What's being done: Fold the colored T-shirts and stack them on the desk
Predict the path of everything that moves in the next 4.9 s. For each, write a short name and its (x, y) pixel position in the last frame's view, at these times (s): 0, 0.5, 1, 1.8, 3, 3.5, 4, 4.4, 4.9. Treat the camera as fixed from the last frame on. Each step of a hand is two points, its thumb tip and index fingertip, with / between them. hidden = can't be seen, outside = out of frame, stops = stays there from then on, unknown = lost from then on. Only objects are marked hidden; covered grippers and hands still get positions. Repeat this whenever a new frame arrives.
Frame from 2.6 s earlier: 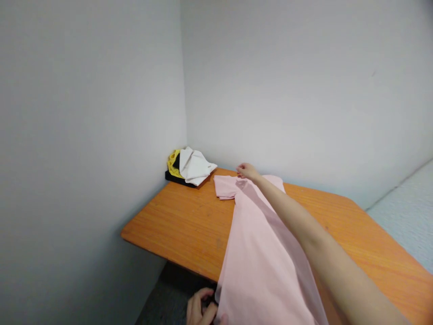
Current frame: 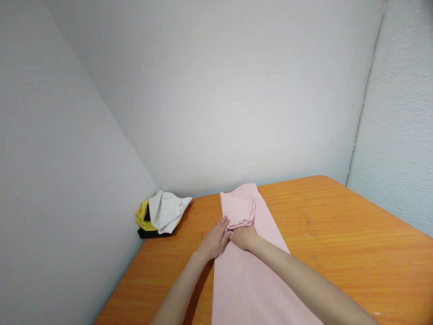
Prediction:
pink T-shirt: (249, 264) (253, 263) (247, 258) (253, 258) (261, 282) (259, 286) (261, 315) outside outside
left hand: (229, 236)/(230, 223) (222, 239)/(230, 225) (220, 239)/(228, 223) (220, 237)/(228, 224) (243, 299)/(242, 268) outside outside outside outside
right hand: (228, 235)/(227, 224) (230, 216)/(232, 206) (218, 211)/(219, 202) (242, 197)/(248, 191) (268, 274)/(264, 245) outside outside unknown

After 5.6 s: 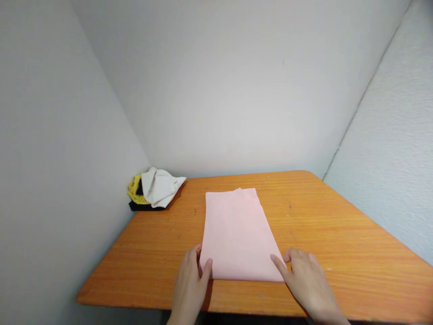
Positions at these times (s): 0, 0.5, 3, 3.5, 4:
pink T-shirt: (238, 235) (246, 237) (347, 232) stops
white T-shirt: (160, 187) (160, 187) (155, 185) (196, 262) (196, 264)
left hand: (207, 260)/(201, 250) (220, 259)/(216, 242) (169, 190)/(172, 191) (194, 252)/(196, 260) (207, 318)/outside
right hand: (275, 257)/(287, 266) (289, 254)/(296, 264) unknown

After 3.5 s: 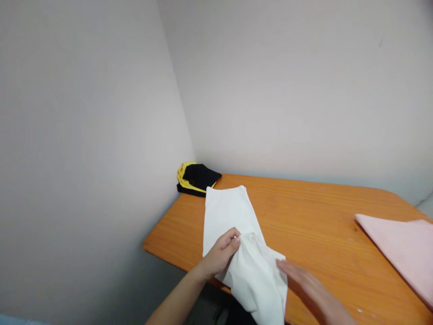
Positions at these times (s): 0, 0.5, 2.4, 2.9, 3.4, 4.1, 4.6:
white T-shirt: (240, 248) (239, 251) (255, 266) (276, 276) (299, 287) (270, 243) (280, 251)
left hand: (240, 238)/(239, 246) (248, 301)/(239, 314) (200, 277)/(212, 276) unknown
right hand: (298, 322)/(284, 271) (252, 301)/(250, 297) (355, 288)/(327, 268) unknown

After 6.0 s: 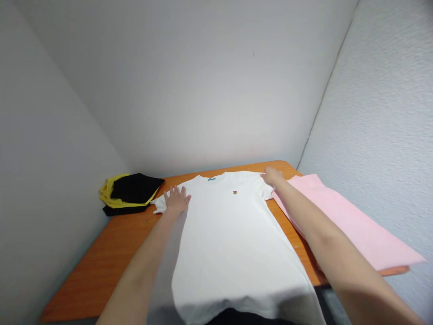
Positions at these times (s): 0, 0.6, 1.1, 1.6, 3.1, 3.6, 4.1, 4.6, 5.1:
white T-shirt: (227, 239) (218, 241) (223, 243) (219, 241) (214, 237) (210, 239) stops
left hand: (193, 195)/(187, 188) (343, 324)/(323, 303) outside/(314, 295) unknown
right hand: (262, 175)/(265, 174) (261, 171)/(264, 172) (261, 162)/(262, 160) (241, 161)/(238, 160) (202, 195)/(207, 184) (186, 213)/(194, 196) (184, 213)/(193, 195) (180, 237)/(186, 218) (197, 200)/(197, 195)

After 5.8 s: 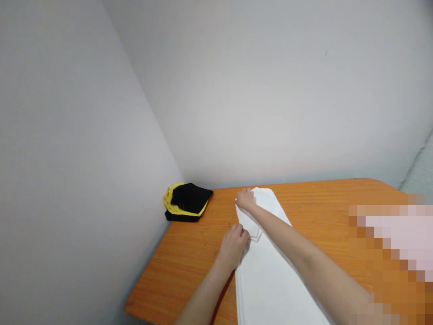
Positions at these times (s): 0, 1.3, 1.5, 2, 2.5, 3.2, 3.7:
white T-shirt: (267, 262) (277, 273) (278, 274) (283, 293) (284, 296) (286, 290) (287, 286)
left hand: (243, 239)/(245, 239) (239, 238)/(248, 233) (239, 239)/(251, 231) (238, 237)/(251, 227) outside unknown
right hand: (235, 199)/(239, 196) (253, 201)/(255, 201) (259, 205)/(258, 203) (253, 214)/(249, 204) outside unknown

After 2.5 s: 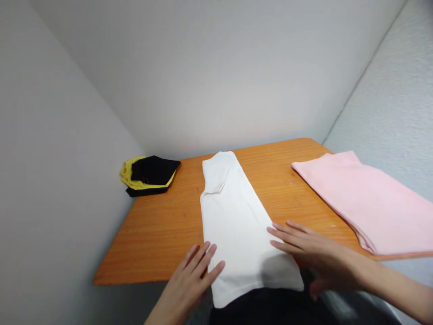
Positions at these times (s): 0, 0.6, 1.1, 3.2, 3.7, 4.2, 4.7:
white T-shirt: (238, 230) (240, 226) (241, 224) (312, 169) stops
black garment: (154, 170) (154, 170) (154, 170) (154, 170) (148, 166) (221, 216) (213, 223)

